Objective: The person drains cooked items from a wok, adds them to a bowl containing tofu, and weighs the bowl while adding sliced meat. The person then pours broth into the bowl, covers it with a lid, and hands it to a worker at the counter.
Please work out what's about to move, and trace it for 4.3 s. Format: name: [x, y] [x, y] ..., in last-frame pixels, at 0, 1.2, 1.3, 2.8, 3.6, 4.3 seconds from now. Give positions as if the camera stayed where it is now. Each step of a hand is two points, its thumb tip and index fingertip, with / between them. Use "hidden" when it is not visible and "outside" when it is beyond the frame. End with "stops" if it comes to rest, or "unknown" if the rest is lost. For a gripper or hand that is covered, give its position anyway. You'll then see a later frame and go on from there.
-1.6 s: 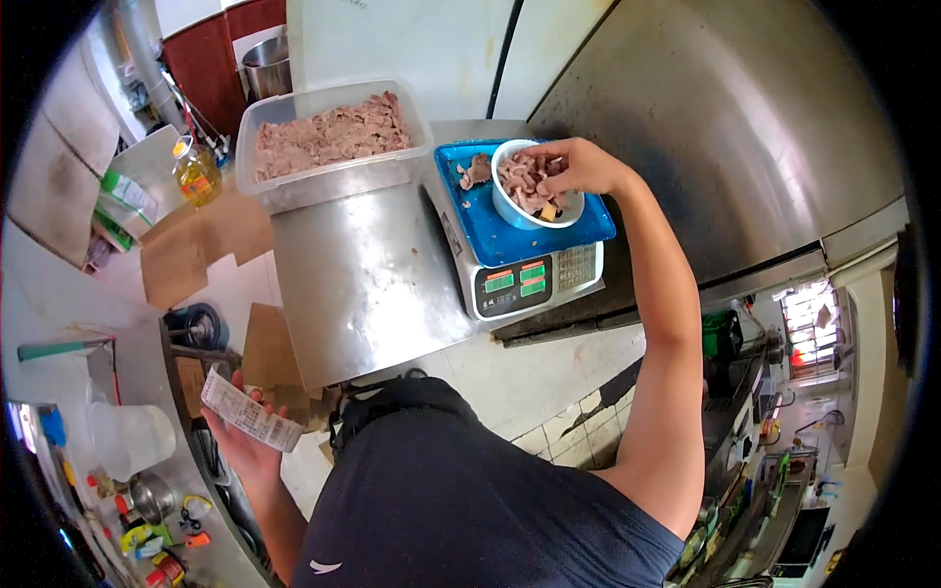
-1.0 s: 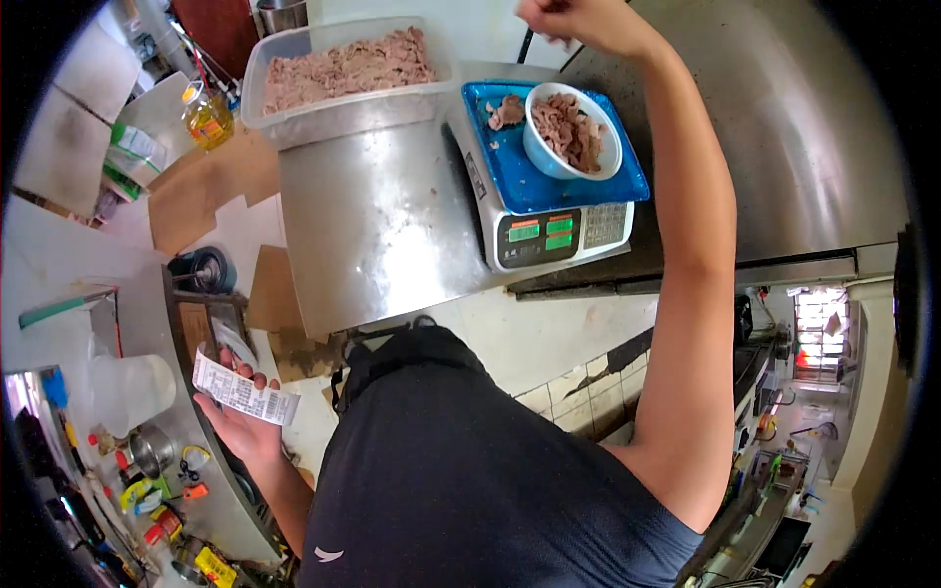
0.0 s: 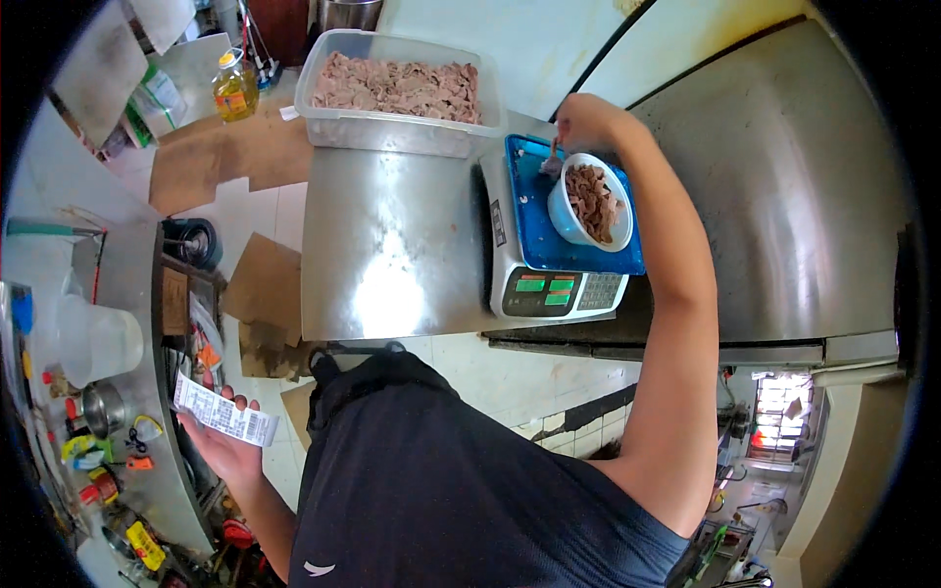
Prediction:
printed paper receipt: [225, 412] [232, 391] [233, 391] [229, 390] [237, 370] hidden
long strip of sliced meat: [551, 160] [615, 185] [618, 182] [651, 155] [609, 190] hidden
left hand: [182, 412]/[207, 372] [188, 386]/[217, 347] [188, 385]/[217, 347] [185, 387]/[214, 346] [199, 361]/[231, 327] unknown
right hand: [568, 146]/[574, 137] [629, 182]/[625, 176] [632, 180]/[628, 175] [704, 131]/[698, 122] [619, 199]/[614, 181] [617, 184]/[614, 172]

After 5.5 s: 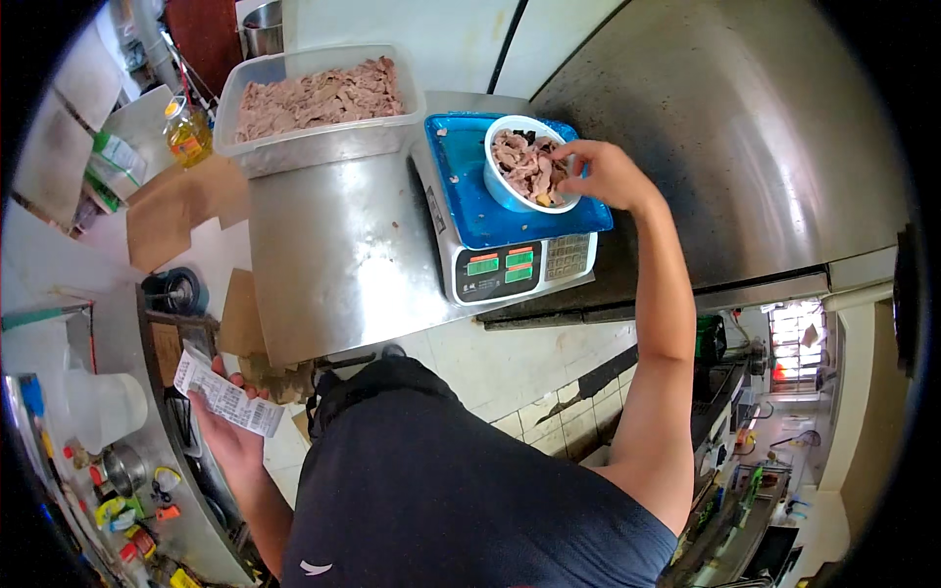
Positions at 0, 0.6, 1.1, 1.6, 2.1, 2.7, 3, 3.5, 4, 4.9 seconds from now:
white plastic bowl of meat: [531, 166] [531, 166] [531, 166] [531, 166] [531, 166] [531, 166] [524, 174] [217, 279] [131, 281] [174, 86]
printed paper receipt: [228, 395] [232, 407] [228, 417] [227, 425] [228, 425] [258, 375] [245, 378] [133, 405] [85, 357] [152, 132]
small sliver of meat: hidden [557, 179] [566, 165] [579, 145] hidden hidden hidden hidden hidden hidden
left hand: [192, 391]/[218, 358] [195, 403]/[220, 370] [191, 414]/[216, 380] [191, 423]/[212, 388] [190, 426]/[213, 389] [204, 377]/[251, 325] [188, 389]/[234, 325] [102, 412]/[130, 362] [66, 370]/[97, 324] [155, 106]/[174, 110]
right hand: [568, 188]/[561, 162] [576, 171]/[576, 164] [582, 173]/[579, 154] [589, 133]/[582, 119] [441, 59]/[428, 24] [588, 194]/[574, 195] [577, 187]/[560, 182] [310, 271]/[310, 260] [185, 279]/[185, 269] [208, 87]/[203, 93]

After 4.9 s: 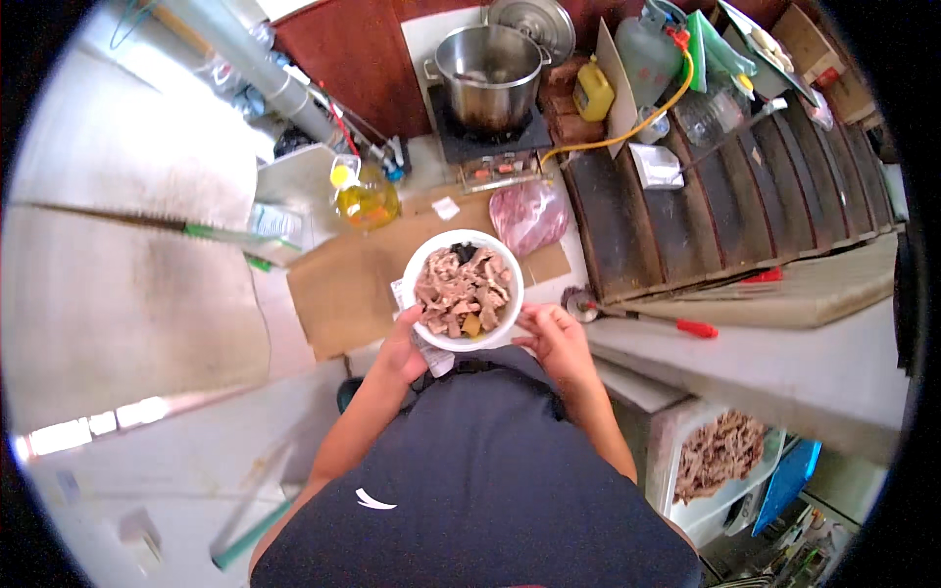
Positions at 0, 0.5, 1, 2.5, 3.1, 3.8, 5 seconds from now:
white plastic bowl of meat: [463, 290] [367, 144] [351, 133] [425, 60] [448, 52] [434, 44] [420, 58]
printed paper receipt: [431, 353] [354, 190] [347, 160] [403, 91] [431, 88] [418, 81] [401, 92]
left hand: [419, 306]/[444, 291] [335, 154]/[357, 151] [322, 134]/[341, 136] [405, 68]/[412, 72] [434, 62]/[441, 71] [416, 55]/[428, 61] [401, 67]/[412, 73]
right hand: [542, 309]/[531, 315] [483, 123]/[484, 129] [463, 77]/[454, 81] [497, 112]/[504, 119] [481, 101]/[489, 103] [505, 98]/[509, 106] [516, 111]/[509, 118]

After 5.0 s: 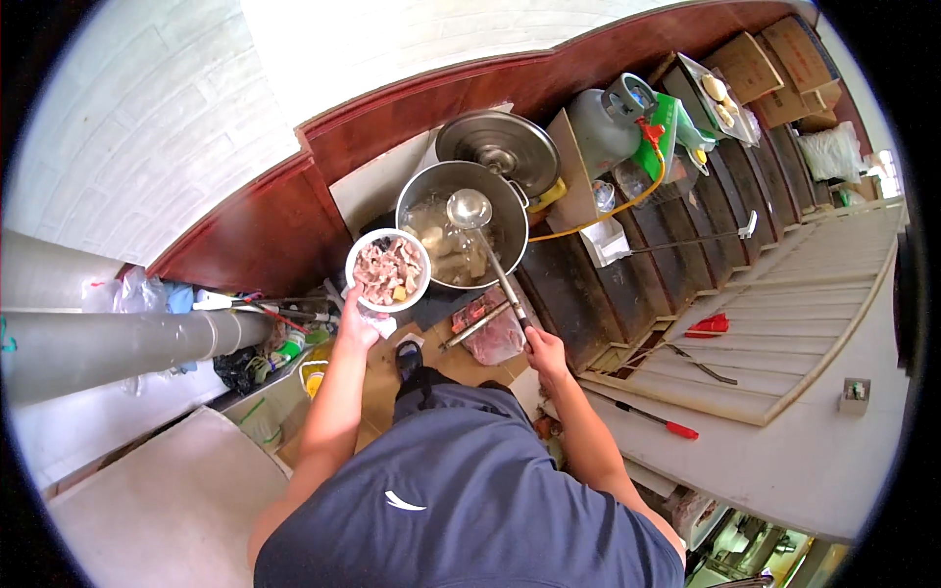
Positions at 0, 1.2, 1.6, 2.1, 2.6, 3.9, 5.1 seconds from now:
white plastic bowl of meat: [388, 270] [432, 254] [429, 253] [426, 253] [424, 255] [366, 328] [363, 308]
printed paper receipt: [378, 322] [417, 305] [414, 307] [412, 309] [410, 312] [365, 380] [359, 364]
long steel ladle: [496, 265] [501, 296] [508, 288] [511, 287] [508, 289] [462, 288] [501, 251]
left hand: [360, 283]/[373, 279] [404, 261]/[416, 261] [398, 263]/[411, 259] [395, 265]/[409, 260] [390, 269]/[407, 263] [339, 347]/[354, 332] [333, 328]/[351, 313]
right hand: [530, 328]/[524, 339] [563, 401]/[561, 389] [569, 399]/[568, 385] [572, 402]/[570, 387] [570, 405]/[568, 390] [544, 391]/[542, 376] [525, 298]/[535, 296]

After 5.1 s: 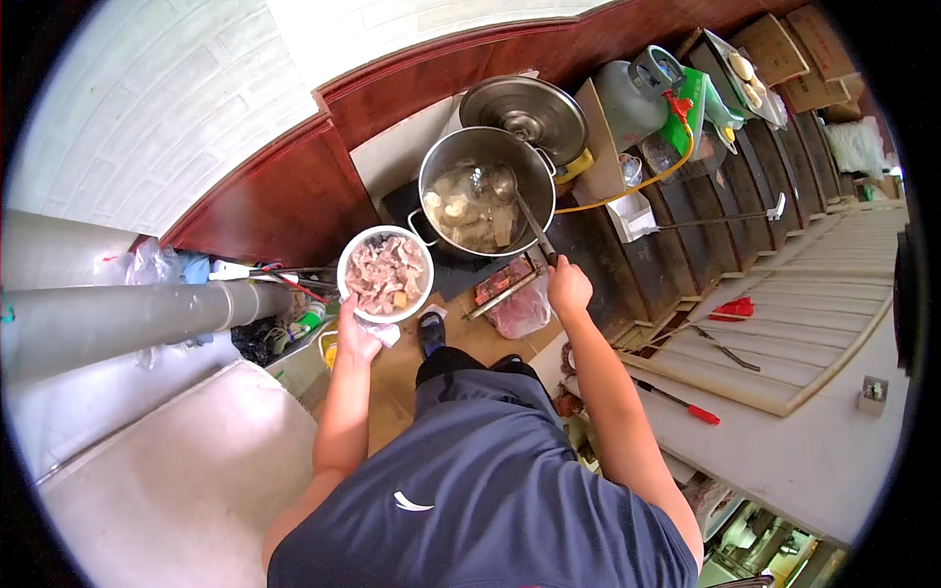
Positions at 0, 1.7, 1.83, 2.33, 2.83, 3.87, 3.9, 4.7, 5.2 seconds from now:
white plastic bowl of meat: [385, 273] [433, 237] [434, 251] [383, 389] [415, 509] [473, 568] [472, 568] [471, 575] [471, 575]
printed paper receipt: [379, 331] [417, 293] [421, 311] [412, 427] [459, 511] [496, 565] [495, 565] outside outside
long steel ladle: [529, 220] [544, 248] [542, 247] [518, 220] hidden hidden hidden hidden hidden
left hand: [353, 293]/[372, 278] [399, 249]/[418, 241] [397, 266]/[416, 254] [383, 422]/[389, 384] [427, 526]/[419, 502] [487, 569]/[487, 559] [487, 570]/[487, 560] outside outside/[439, 586]
right hand: [552, 270]/[562, 268] [606, 331]/[593, 326] [581, 300]/[571, 300] [549, 239]/[551, 238] [425, 471]/[417, 466] [458, 556]/[455, 553] [457, 556]/[454, 553] [417, 578]/[412, 575] [415, 579]/[407, 575]

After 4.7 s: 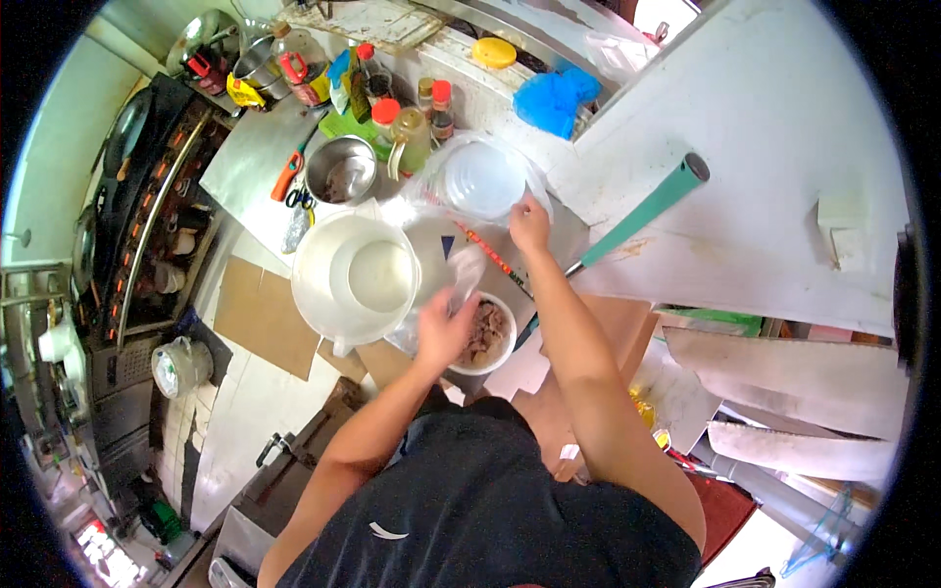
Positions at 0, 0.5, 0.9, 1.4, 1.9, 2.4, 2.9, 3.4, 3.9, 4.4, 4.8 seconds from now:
printed paper receipt: [465, 275] [450, 172] [436, 173] [440, 339] [417, 335] [427, 350] [407, 337] [404, 324] [413, 320] [440, 302] [434, 320]
clear round plastic lid: [484, 179] [491, 179] [485, 181] [487, 336] [471, 332] stops
left hand: [476, 300]/[466, 294] [465, 196]/[456, 192] [456, 193]/[445, 193] [451, 362]/[451, 360] [433, 350]/[436, 353] [459, 371]/[457, 369] [430, 350]/[428, 348] [432, 330]/[430, 329] [439, 315]/[440, 319] [443, 305]/[442, 306] [448, 346]/[442, 334]
right hand: [513, 204]/[516, 198] [513, 199]/[521, 189] [514, 194]/[523, 186] [530, 343]/[530, 326] [505, 337]/[509, 333] [488, 363]/[490, 362] [509, 348]/[507, 344] [517, 311]/[514, 304] [490, 287]/[486, 285] [460, 296]/[462, 289] [526, 339]/[523, 339]

